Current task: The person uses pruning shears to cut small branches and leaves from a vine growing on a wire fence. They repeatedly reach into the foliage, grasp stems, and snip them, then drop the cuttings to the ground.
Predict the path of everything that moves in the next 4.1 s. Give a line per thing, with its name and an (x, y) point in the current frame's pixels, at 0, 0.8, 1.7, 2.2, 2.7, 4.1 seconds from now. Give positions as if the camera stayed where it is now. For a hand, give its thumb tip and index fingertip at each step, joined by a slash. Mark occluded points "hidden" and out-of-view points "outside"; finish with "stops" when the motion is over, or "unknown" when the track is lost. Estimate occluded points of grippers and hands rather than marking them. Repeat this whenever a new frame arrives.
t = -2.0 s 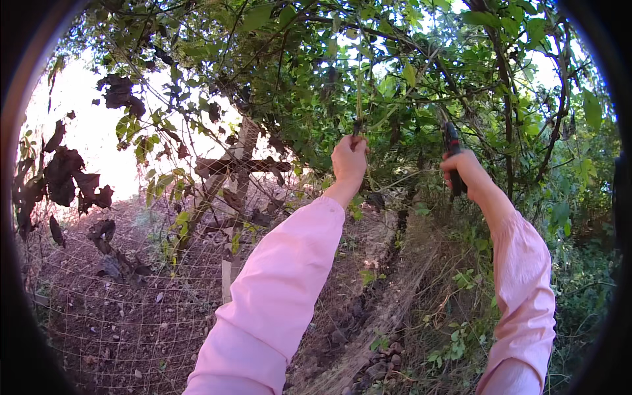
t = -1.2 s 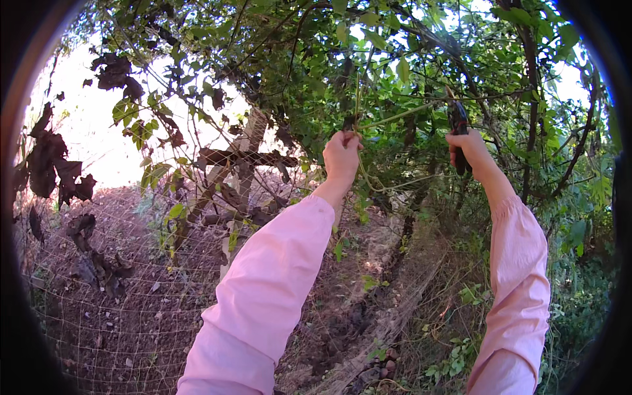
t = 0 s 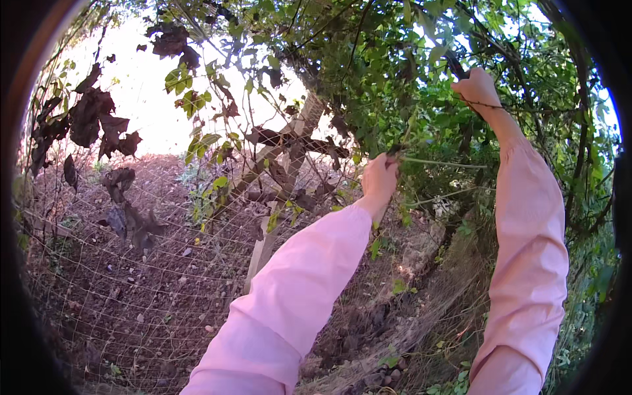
black and red pruning shears: (456, 67) (477, 298) (515, 275) (571, 267) (575, 308) hidden
long branched green vine stem: (401, 158) (442, 292) (471, 344) (542, 349) (542, 354) (547, 370)
left hand: (394, 160)/(392, 160) (434, 284)/(437, 285) (479, 345)/(484, 343) unknown
right hand: (453, 84)/(464, 91) (461, 316)/(476, 310) (523, 299)/(527, 290) (589, 275)/(588, 265) (587, 313)/(586, 305) unknown

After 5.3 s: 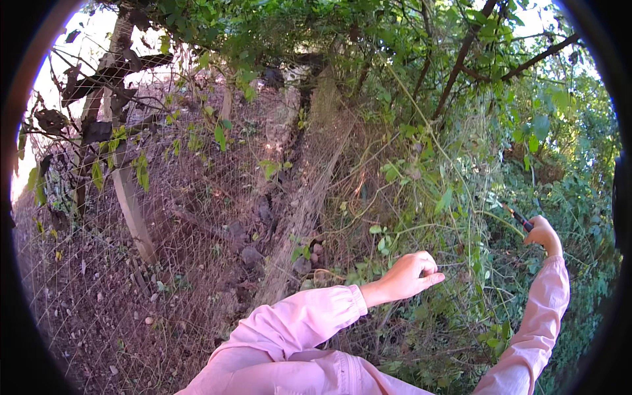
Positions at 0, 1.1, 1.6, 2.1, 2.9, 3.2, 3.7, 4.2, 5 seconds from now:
black and red pruning shears: (520, 219) (471, 132) (463, 123) (461, 102) (462, 96) (462, 100) (460, 96) (452, 101) (418, 84)
left hand: (440, 279)/(428, 276) (389, 261)/(382, 263) (369, 257)/(363, 258) (351, 241)/(344, 243) (343, 241)/(337, 243) (346, 243)/(340, 245) (340, 243)/(335, 246) (352, 236)/(349, 236) (401, 115)/(396, 110)
right hand: (527, 243)/(530, 233) (465, 124)/(463, 134) (455, 109)/(456, 115) (452, 105)/(457, 109) (459, 102)/(463, 105) (460, 106)/(464, 109) (456, 103)/(475, 107) (453, 108)/(464, 106) (424, 104)/(433, 90)

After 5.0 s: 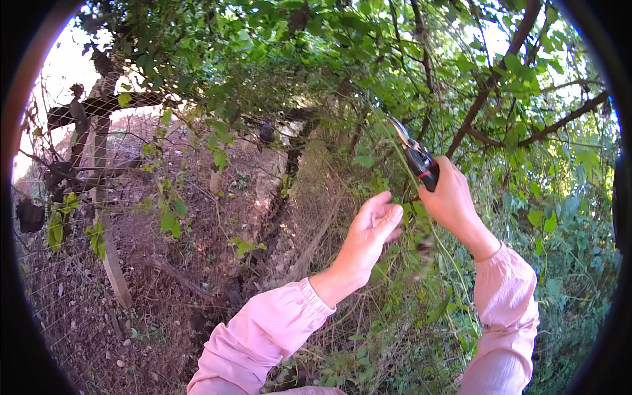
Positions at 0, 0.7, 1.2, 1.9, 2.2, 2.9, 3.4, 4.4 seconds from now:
black and red pruning shears: (419, 158) (436, 124) (421, 66) (426, 59) (432, 54) (429, 57) (394, 69) (384, 48)
left hand: (396, 210)/(390, 197) (317, 193)/(316, 172) (288, 228)/(289, 212) (262, 237)/(266, 232) (267, 244)/(271, 239) (259, 248)/(262, 240) (271, 256)/(275, 250) (258, 264)/(261, 257)
right hand: (425, 185)/(437, 165) (422, 135)/(425, 135) (418, 47)/(420, 52) (426, 42)/(427, 52) (435, 38)/(434, 46) (423, 39)/(424, 48) (386, 56)/(386, 62) (375, 41)/(371, 47)

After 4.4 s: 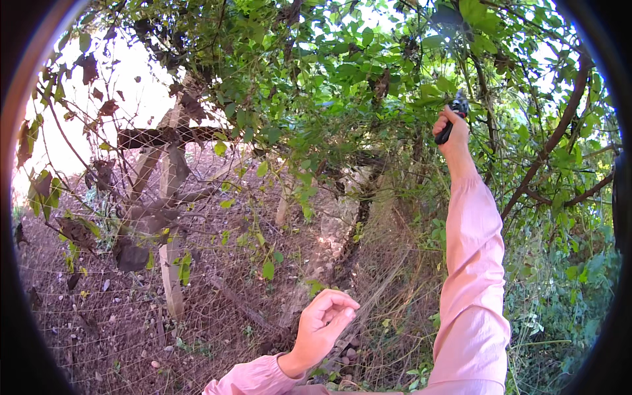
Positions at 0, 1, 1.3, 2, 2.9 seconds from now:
black and red pruning shears: (454, 113) (404, 72) (390, 46) (325, 57) (241, 1)
left hand: (350, 311)/(353, 306) (358, 310)/(361, 301) (351, 308)/(356, 300) (243, 267)/(226, 246) unknown
right hand: (446, 105)/(443, 112) (390, 77)/(390, 84) (373, 48)/(370, 54) (311, 71)/(311, 69) (225, 64)/(252, 15)

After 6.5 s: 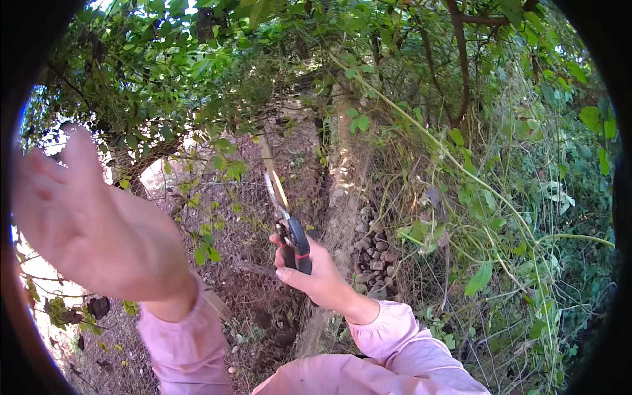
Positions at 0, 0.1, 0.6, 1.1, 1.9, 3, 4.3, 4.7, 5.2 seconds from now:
black and red pruning shears: (289, 229) (295, 228) (313, 232) (312, 245) (358, 240) (461, 128) (386, 65) (367, 57) (392, 54)
long branched green vine stem: (454, 161) (454, 161) (454, 161) (454, 161) (454, 161) (391, 124) (345, 127) (341, 129) (354, 133)
right hand: (276, 273)/(273, 241) (282, 273)/(280, 243) (298, 268)/(312, 224) (303, 283)/(327, 230) (329, 283)/(341, 248) (457, 178)/(441, 128) (374, 62)/(379, 66) (362, 57)/(367, 62) (382, 55)/(388, 58)

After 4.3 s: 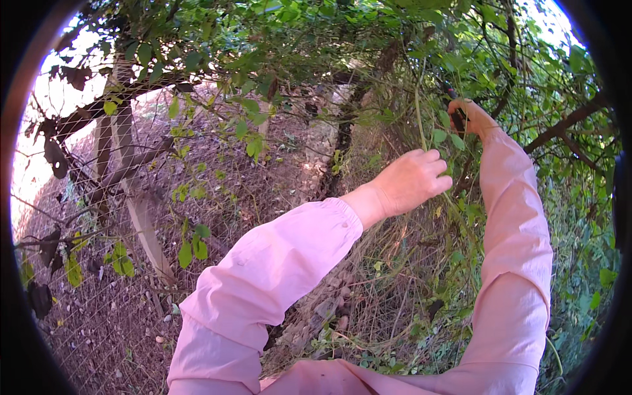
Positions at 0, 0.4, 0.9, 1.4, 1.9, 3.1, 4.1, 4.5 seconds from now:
black and red pruning shears: (456, 114) (444, 95) (470, 109) (507, 172) (487, 129) (444, 102) (462, 232) (493, 231)
long branched green vine stem: (437, 178) (432, 177) (443, 186) (438, 196) (441, 202) (442, 216) (474, 282) (490, 289)
left hand: (434, 187)/(435, 185) (434, 189)/(432, 188) (440, 199)/(442, 196) (435, 201)/(436, 199) (434, 204)/(438, 203) (439, 229)/(441, 226) (467, 293)/(467, 290) (458, 295)/(485, 295)
right hand: (448, 104)/(449, 110) (438, 93)/(440, 100) (461, 104)/(465, 110) (513, 203)/(513, 191) (508, 176)/(509, 128) (468, 120)/(467, 111) (470, 260)/(478, 231) (501, 252)/(505, 226)

